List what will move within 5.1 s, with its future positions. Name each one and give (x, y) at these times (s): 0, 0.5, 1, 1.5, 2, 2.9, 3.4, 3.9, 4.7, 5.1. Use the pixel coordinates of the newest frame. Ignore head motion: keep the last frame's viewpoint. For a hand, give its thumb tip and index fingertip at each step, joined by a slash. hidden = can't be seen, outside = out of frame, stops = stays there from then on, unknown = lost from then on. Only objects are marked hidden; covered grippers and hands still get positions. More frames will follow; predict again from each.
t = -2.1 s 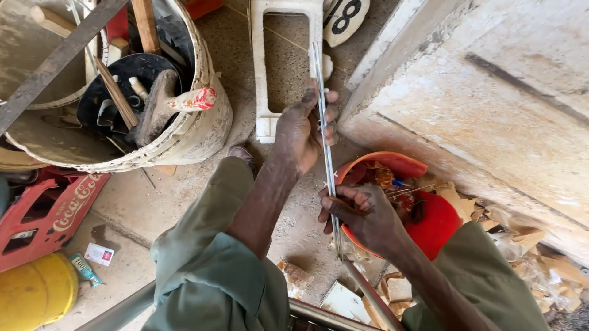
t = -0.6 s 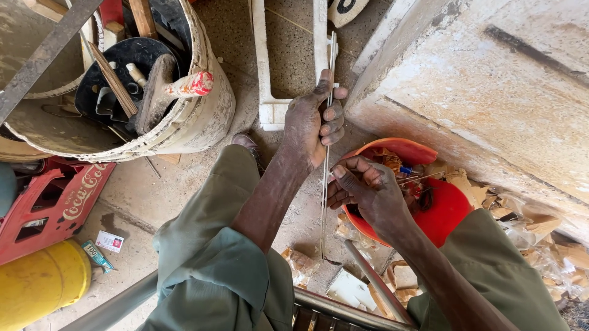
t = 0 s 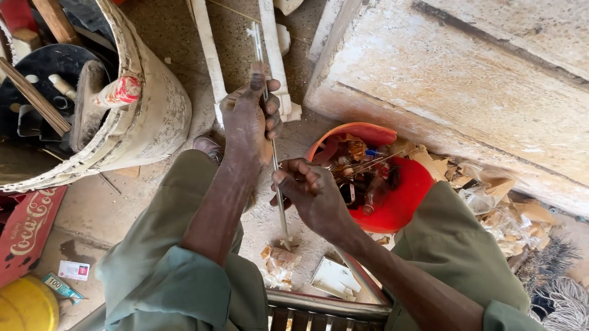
bundle of LED strips: (271, 136) (281, 128) (272, 117) (266, 111) (267, 111) (280, 126) (304, 161) (310, 160) (311, 174) (305, 164)
single white LED strip: (370, 164) (370, 164) (370, 164) (370, 164) (349, 167) (341, 177) (286, 181) (305, 184) (315, 189) (315, 193)
left hand: (261, 72)/(279, 82) (267, 74)/(301, 84) (250, 76)/(283, 94) (253, 72)/(284, 88) (251, 67)/(285, 88) (271, 81)/(300, 97) (307, 110)/(329, 125) (314, 108)/(331, 118) (316, 120)/(335, 127) (306, 97)/(335, 105)
right hand: (274, 176)/(273, 177) (289, 157)/(276, 164) (296, 157)/(275, 176) (375, 167)/(378, 167) (369, 155)/(368, 156) (374, 130)/(369, 120) (341, 131)/(325, 123) (350, 117)/(341, 117) (347, 111)/(339, 112) (344, 116)/(331, 118)

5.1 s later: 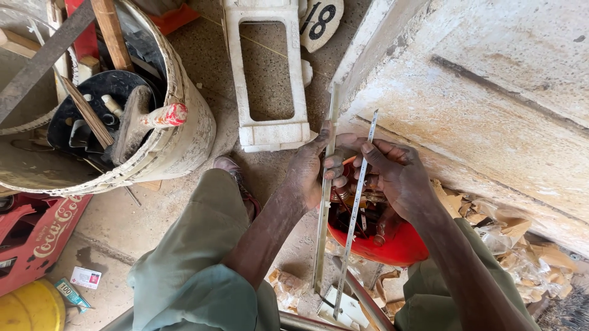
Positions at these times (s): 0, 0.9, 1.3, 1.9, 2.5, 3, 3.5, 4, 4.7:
bundle of LED strips: (326, 188) (331, 204) (332, 201) (330, 206) (328, 214) (325, 212) (316, 187) (317, 169) (303, 154)
single white LED strip: (355, 211) (345, 208) (351, 210) (344, 206) (336, 215) (329, 215) (317, 189) (313, 173) (298, 155)
left hand: (331, 127)/(357, 136) (351, 140)/(368, 163) (351, 142)/(368, 165) (359, 148)/(374, 172) (350, 160)/(362, 180) (343, 138)/(355, 162) (313, 114)/(346, 138) (305, 123)/(329, 137) (289, 108)/(319, 123)
right hand: (365, 146)/(353, 147) (358, 151)/(356, 149) (372, 145)/(364, 139) (363, 148)/(355, 149) (344, 158)/(345, 152) (346, 148)/(355, 141) (314, 207)/(302, 210) (311, 199)/(304, 202) (355, 192)/(345, 202)

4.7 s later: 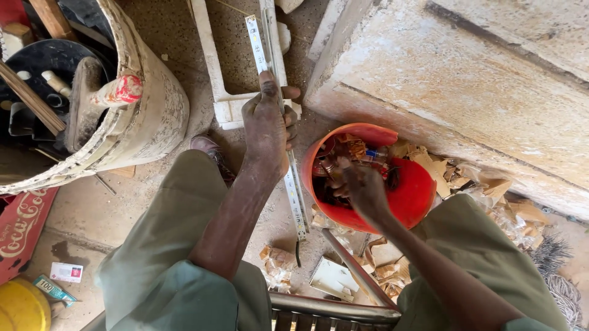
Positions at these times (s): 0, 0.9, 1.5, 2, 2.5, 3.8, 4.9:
bundle of LED strips: (283, 129) (290, 125) (287, 123) (291, 131) (323, 163) (311, 120) (309, 123)
single white LED strip: (278, 131) (285, 129) (281, 127) (286, 134) (318, 165) (303, 117) (302, 120)
dark bent metal bar: hidden hidden hidden (387, 170) (351, 172) (333, 133) (327, 111)
long steel bolt: hidden hidden hidden (401, 163) (373, 122) (400, 176) hidden
left hand: (263, 76)/(299, 93) (277, 80)/(308, 101) (274, 81)/(304, 99) (289, 91)/(312, 111) (360, 133)/(358, 161) (335, 118)/(332, 131) (327, 120)/(324, 144)
right hand: (342, 166)/(332, 177) (328, 181)/(332, 178) (377, 177)/(369, 171) (422, 120)/(412, 130) (356, 87)/(353, 95) (363, 136)/(354, 155) (371, 204)/(376, 201)

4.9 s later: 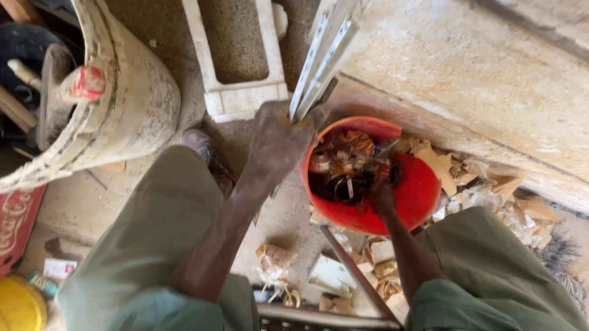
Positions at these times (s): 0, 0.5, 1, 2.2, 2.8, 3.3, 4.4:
bundle of LED strips: (300, 115) (302, 112) (296, 116) (300, 113) (298, 119) (301, 118) (214, 55)
single white LED strip: (293, 112) (293, 110) (288, 114) (292, 112) (290, 119) (293, 117) (202, 56)
small clear brownish bottle: hidden (359, 163) (329, 139) stops
left hand: (320, 112)/(317, 139) (325, 107)/(322, 136) (321, 109)/(317, 138) (317, 110)/(312, 137) (316, 112)/(312, 138) (319, 111)/(314, 139) (237, 33)/(229, 82)
right hand: (371, 198)/(376, 195) (368, 149)/(369, 150) (364, 197)/(371, 196) (371, 165)/(368, 170) (342, 198)/(343, 186) (351, 194)/(352, 183) (264, 174)/(269, 166)

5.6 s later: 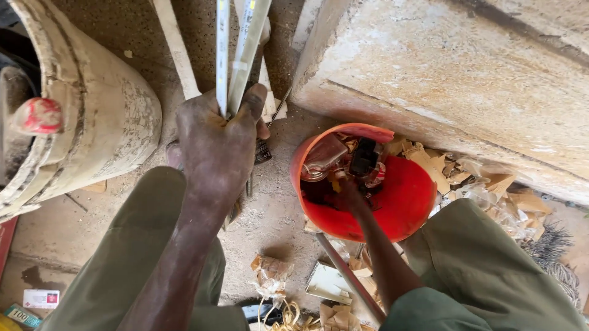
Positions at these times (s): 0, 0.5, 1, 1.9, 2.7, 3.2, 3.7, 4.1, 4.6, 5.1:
bundle of LED strips: (234, 106) (243, 110) (247, 112) (271, 130) (279, 131) (281, 127) (310, 152) stops
single white LED strip: (222, 106) (232, 110) (235, 113) (260, 132) (268, 132) (270, 125) (303, 150) stops
dark bent metal bar: (252, 83) (266, 85) hidden hidden hidden hidden hidden hidden hidden hidden
pale green card: hidden hidden hidden hidden hidden (357, 153) (372, 141) (345, 163) stops
left hand: (263, 86)/(269, 122) (272, 91)/(276, 121) (277, 96)/(278, 141) (288, 119)/(290, 150) (297, 122)/(297, 158) (299, 118)/(299, 148) (334, 148)/(330, 184) (327, 148)/(325, 183) stops
right hand: (324, 195)/(328, 184) (327, 185)/(335, 187) (389, 176)/(398, 182) (319, 192)/(322, 193) (321, 179)/(323, 178) (372, 156)/(366, 155) (397, 147)/(379, 143) (337, 176)/(337, 178) (351, 176)/(348, 171) (328, 181)/(325, 175)

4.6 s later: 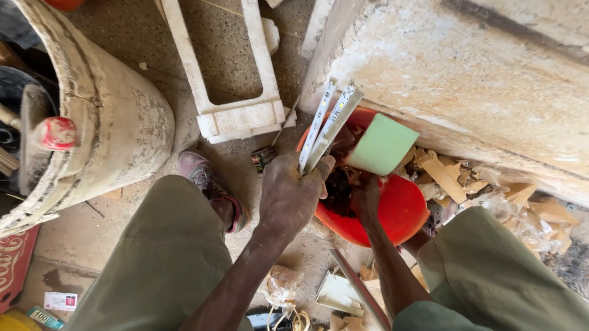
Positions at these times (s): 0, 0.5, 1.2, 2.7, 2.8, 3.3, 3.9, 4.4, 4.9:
bundle of LED strips: (310, 164) (308, 163) (305, 166) (311, 173) (314, 173) (316, 158) (317, 170) (284, 162) (258, 150)
single white LED strip: (303, 163) (301, 162) (299, 164) (304, 171) (307, 170) (309, 154) (310, 166) (277, 157) (250, 148)
dark bent metal bar: hidden hidden hidden hidden hidden hidden hidden (313, 226) (299, 213)
metal rod with grey fitting: hidden hidden hidden hidden hidden hidden (388, 178) (356, 148) (326, 147)
left hand: (326, 159)/(325, 192) (328, 159)/(326, 190) (327, 159)/(324, 189) (328, 166)/(326, 194) (330, 165)/(330, 188) (333, 160)/(328, 176) (334, 162)/(339, 186) (308, 129)/(310, 156) (284, 109)/(295, 137)
right hand: (359, 183)/(356, 177) (335, 188)/(332, 182) (330, 185)/(329, 188) (346, 183)/(333, 174) (362, 185)/(354, 171) (350, 188)/(352, 194) (439, 147)/(425, 163) (432, 115)/(405, 135) (370, 144)/(356, 144)

